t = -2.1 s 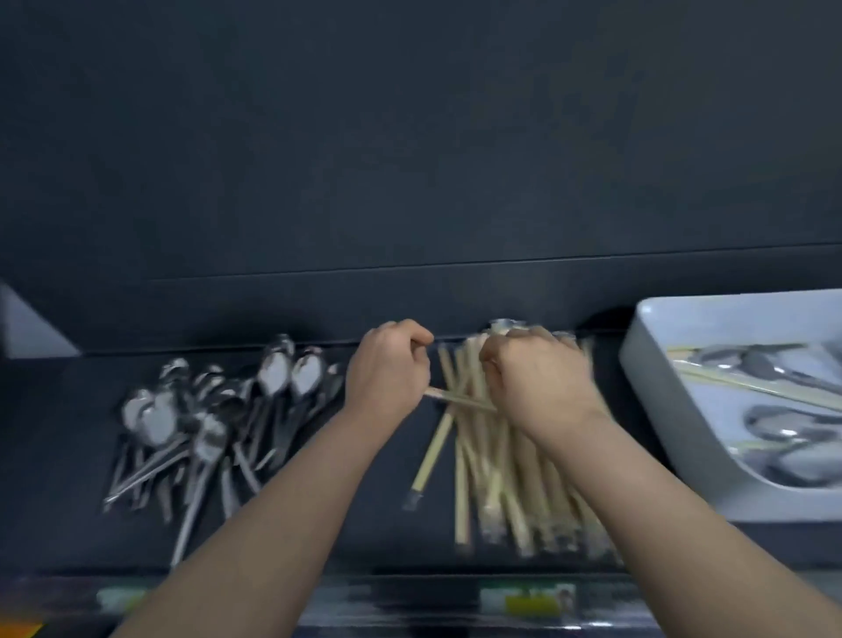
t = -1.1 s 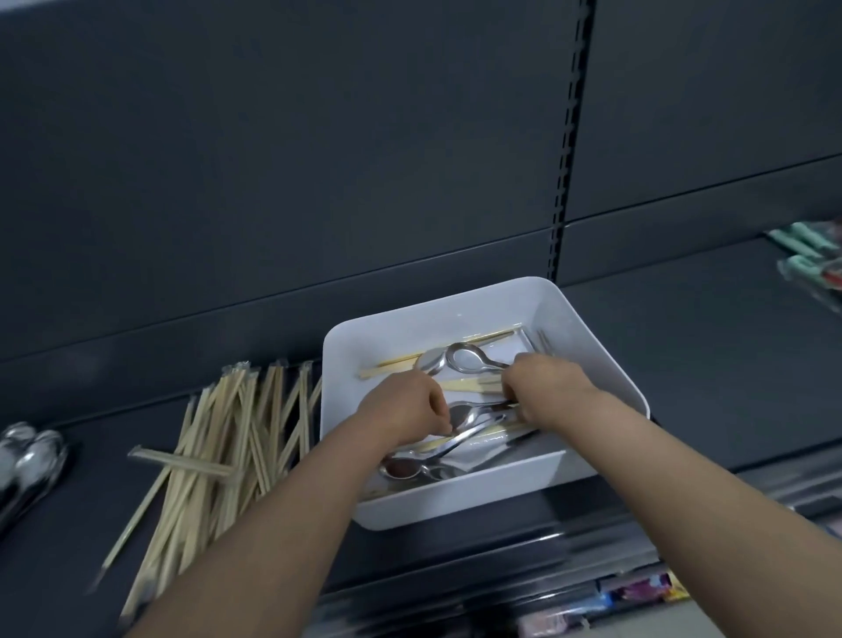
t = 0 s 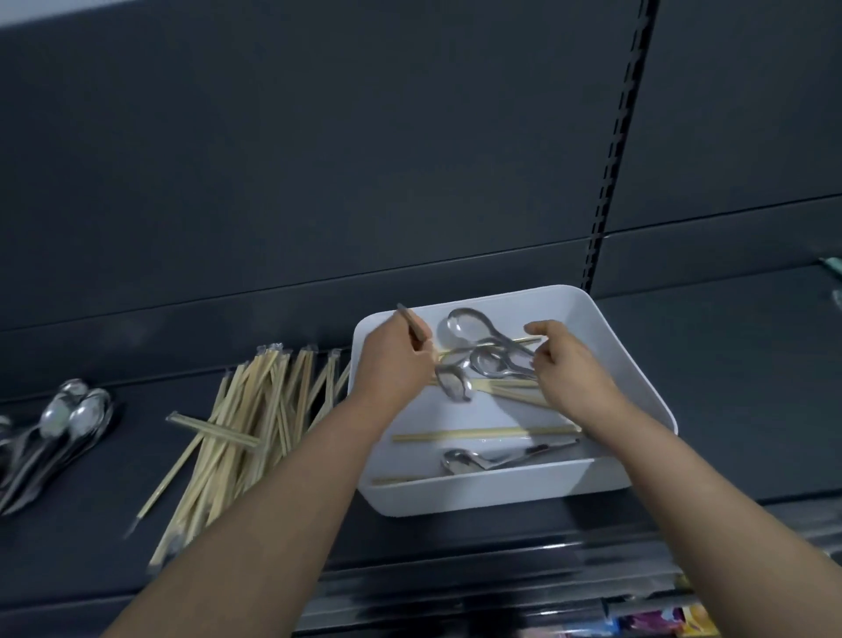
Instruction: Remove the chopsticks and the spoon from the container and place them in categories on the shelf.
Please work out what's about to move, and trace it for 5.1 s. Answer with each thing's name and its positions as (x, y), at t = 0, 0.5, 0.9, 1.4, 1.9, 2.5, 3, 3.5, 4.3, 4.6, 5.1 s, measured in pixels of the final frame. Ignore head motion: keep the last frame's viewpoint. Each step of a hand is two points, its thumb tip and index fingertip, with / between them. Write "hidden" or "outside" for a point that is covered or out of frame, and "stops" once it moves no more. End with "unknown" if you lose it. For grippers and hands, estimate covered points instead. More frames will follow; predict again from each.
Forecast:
metal spoon: (432, 353) (166, 391) outside hidden hidden hidden hidden hidden hidden hidden hidden
metal spoon: (497, 339) (240, 353) (61, 416) (35, 447) hidden hidden hidden hidden hidden hidden hidden
metal spoon: (500, 458) (500, 458) (500, 458) (500, 458) (500, 458) (502, 452) (475, 391) (315, 320) outside outside outside
metal spoon: (510, 367) (510, 367) (510, 367) (510, 367) (510, 367) (510, 367) (512, 366) (412, 309) (45, 418) (15, 446) (27, 455)
left hand: (422, 344)/(425, 342) (119, 383)/(133, 383) outside outside/(15, 444) (269, 372)/(288, 373) (499, 452)/(488, 443) (475, 394)/(469, 401) (323, 314)/(333, 313) outside outside outside
right hand: (544, 351)/(523, 328) (265, 366)/(252, 339) (77, 427)/(80, 404) (51, 439)/(58, 440) (331, 378)/(328, 375) (563, 374)/(544, 368) (550, 376)/(545, 370) (442, 327)/(431, 309) (42, 442)/(60, 419) (17, 450)/(35, 455) (55, 444)/(62, 445)

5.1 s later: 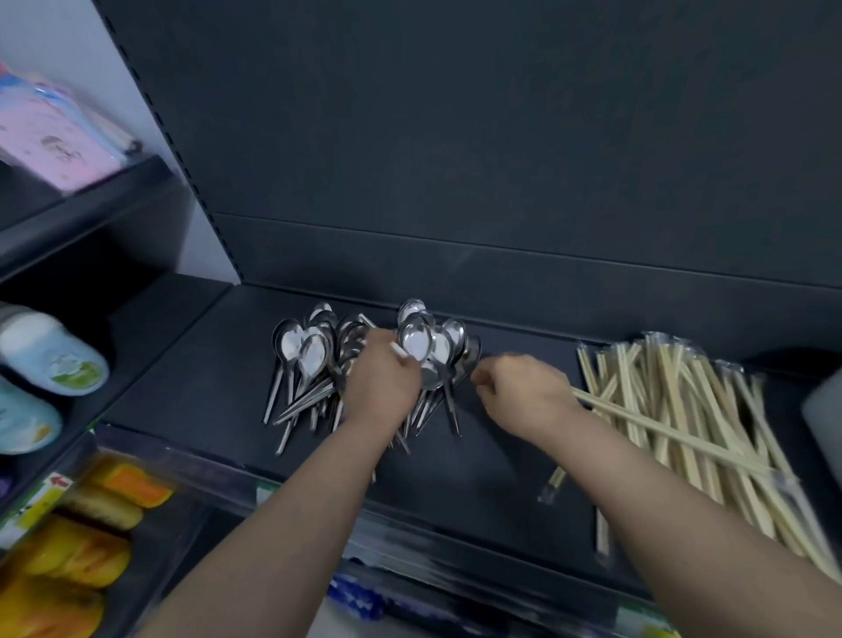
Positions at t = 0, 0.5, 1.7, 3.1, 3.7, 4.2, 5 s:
metal spoon: (397, 349) (470, 357) hidden hidden hidden hidden hidden
wrapped wooden chopsticks: outside outside outside outside (744, 411) hidden hidden
left hand: (409, 354)/(397, 341) (756, 380)/(774, 390) outside outside (769, 413)/(717, 388) (827, 408)/(838, 404) outside
right hand: (484, 375)/(470, 375) outside/(824, 414) outside outside outside/(827, 420) outside outside

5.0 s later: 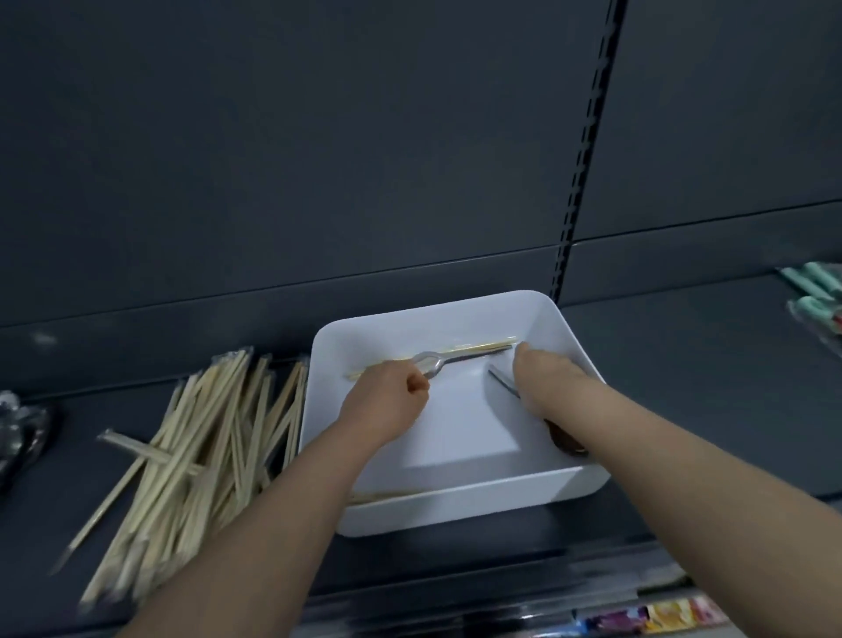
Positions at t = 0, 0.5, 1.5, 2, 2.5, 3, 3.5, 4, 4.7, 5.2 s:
metal spoon: (450, 358) (462, 354) (18, 386) outside outside hidden hidden hidden hidden hidden
metal spoon: (542, 413) (531, 383) (53, 420) outside outside outside hidden hidden hidden hidden
wrapped wooden chopsticks: (428, 359) (428, 359) (428, 359) (428, 359) (428, 359) (428, 359) (428, 359) (428, 359) (437, 352) (412, 317)
wrapped wooden chopsticks: hidden hidden hidden hidden hidden hidden hidden hidden (456, 359) (445, 390)
left hand: (416, 386)/(425, 393) (448, 361)/(453, 350) (20, 392)/(29, 404) outside outside (160, 382)/(198, 378) (420, 470)/(424, 475) (430, 476)/(430, 429) (396, 380)/(394, 384) (381, 366)/(384, 372)
right hand: (533, 381)/(529, 359) (518, 343)/(527, 355) (151, 384)/(143, 388) outside outside (213, 412)/(218, 406) (503, 382)/(483, 374) (513, 366)/(497, 360) (513, 356)/(491, 352) (471, 390)/(477, 381)

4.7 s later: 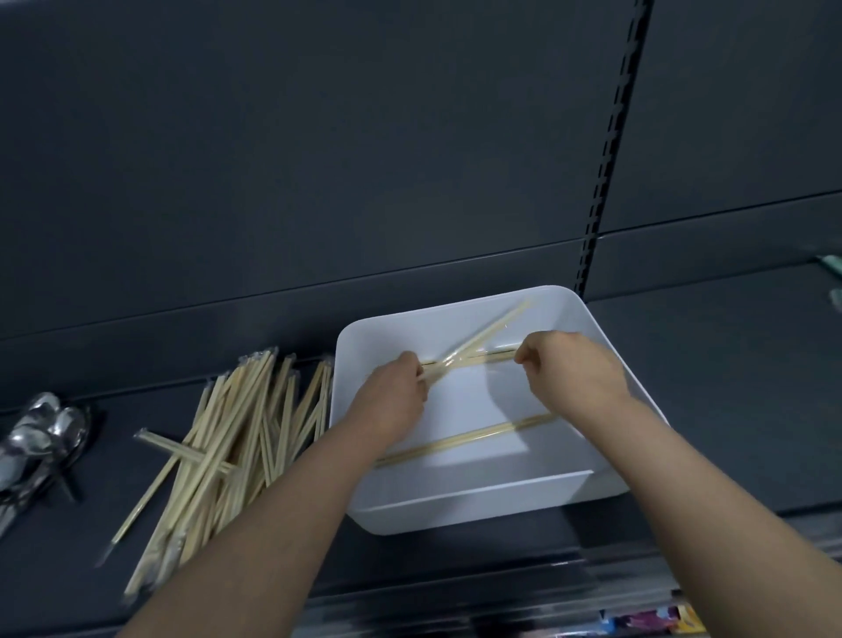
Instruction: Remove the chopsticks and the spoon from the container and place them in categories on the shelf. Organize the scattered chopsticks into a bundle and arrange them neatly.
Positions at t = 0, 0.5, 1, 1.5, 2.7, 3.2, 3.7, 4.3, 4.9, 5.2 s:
wrapped wooden chopsticks: (460, 350) (434, 316) (287, 308) (225, 414) hidden hidden hidden hidden hidden hidden
wrapped wooden chopsticks: (480, 358) (469, 389) (319, 346) (241, 458) hidden hidden hidden hidden hidden hidden
wrapped wooden chopsticks: hidden hidden (462, 405) (462, 405) (450, 377) (450, 395) (475, 392) (263, 363) hidden hidden
wrapped wooden chopsticks: (463, 439) (463, 439) (463, 439) (463, 439) (457, 441) (476, 414) (542, 362) (305, 363) hidden hidden
left hand: (420, 379)/(418, 383) (406, 366)/(408, 372) (267, 364)/(284, 377) (185, 442)/(197, 437) (422, 382)/(423, 374) (409, 388)/(415, 374) (428, 403)/(431, 385) (262, 396)/(250, 367) (211, 412)/(227, 403) (331, 415)/(319, 438)
right hand: (539, 354)/(516, 350) (495, 388)/(502, 380) (359, 362)/(340, 327) (262, 438)/(253, 429) (498, 430)/(483, 411) (535, 392)/(522, 396) (593, 399)/(582, 381) (325, 380)/(307, 337) (277, 416)/(278, 420) (392, 443)/(415, 440)

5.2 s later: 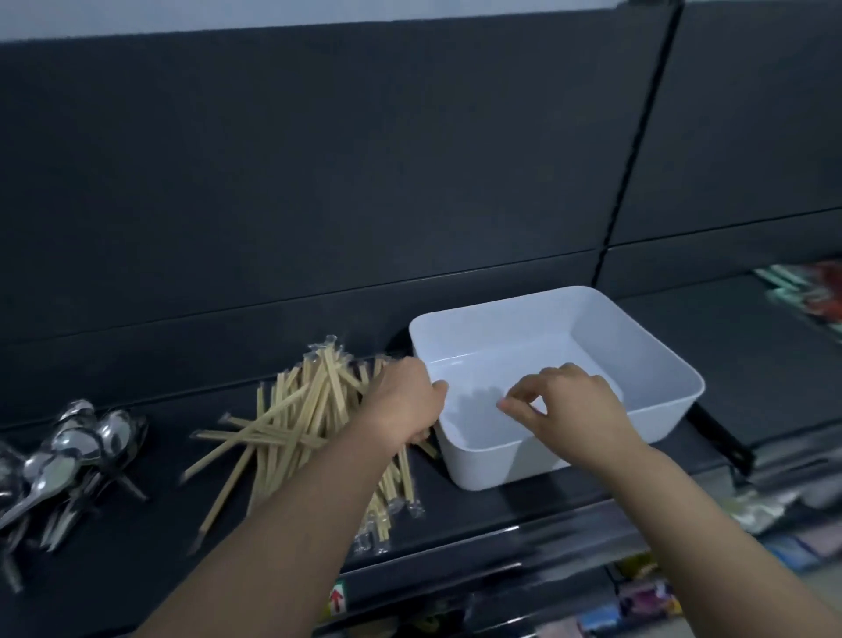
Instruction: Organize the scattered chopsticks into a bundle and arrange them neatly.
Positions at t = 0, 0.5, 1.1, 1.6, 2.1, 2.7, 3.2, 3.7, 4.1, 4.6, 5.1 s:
white plastic container: (550, 384) (594, 337) (765, 325) (622, 311) stops
large pile of wrapped chopsticks: (322, 434) (322, 434) (322, 434) (322, 434) (334, 445) (349, 441) (510, 411) (540, 409) (547, 408) stops
small bundle of wrapped chopsticks: hidden hidden hidden hidden hidden hidden hidden hidden (487, 338) (390, 355) (339, 390)
left hand: (435, 382)/(427, 403) (459, 352)/(467, 359) (663, 316)/(675, 328) (481, 357)/(485, 353) (242, 417)/(225, 433) (347, 424)/(327, 403) (516, 391)/(470, 365) (543, 381)/(522, 382) (502, 354)/(501, 348) (406, 419)/(389, 397) (309, 400)/(303, 370)
right hand: (501, 397)/(509, 399) (584, 371)/(585, 373) (760, 335)/(757, 349) (554, 370)/(537, 365) (368, 404)/(391, 382) (332, 431)/(381, 387) (514, 396)/(540, 358) (578, 378)/(567, 365) (543, 343)/(542, 315) (368, 338)/(363, 323) (315, 401)/(301, 387)

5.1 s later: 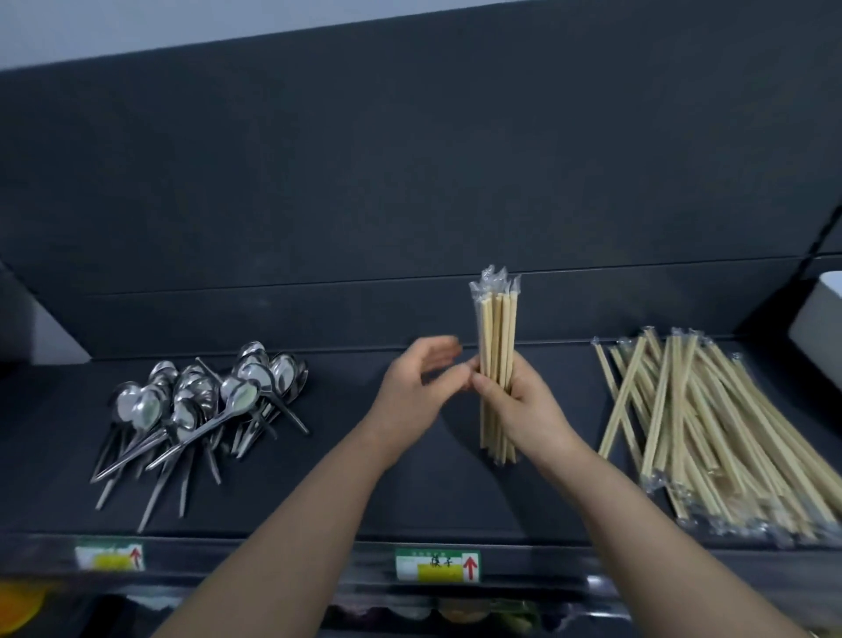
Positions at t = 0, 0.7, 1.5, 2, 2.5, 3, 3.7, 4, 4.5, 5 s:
small bundle of wrapped chopsticks: (497, 368) (473, 387) (461, 432) (464, 428) (467, 382) (466, 365) stops
left hand: (465, 374)/(459, 344) (506, 343)/(499, 347) (432, 437)/(438, 397) (429, 435)/(420, 395) (436, 382)/(429, 355) (434, 370)/(427, 341) (443, 370)/(438, 341) (482, 377)/(483, 348) (694, 389)/(638, 374) (676, 402)/(659, 408)
right hand: (471, 376)/(464, 359) (457, 441)/(457, 420) (489, 444)/(484, 398) (498, 433)/(503, 396) (501, 379)/(501, 349) (500, 364)/(499, 340) (500, 368)/(497, 354) (562, 395)/(542, 374) (749, 409)/(733, 386) (738, 407)/(730, 374)

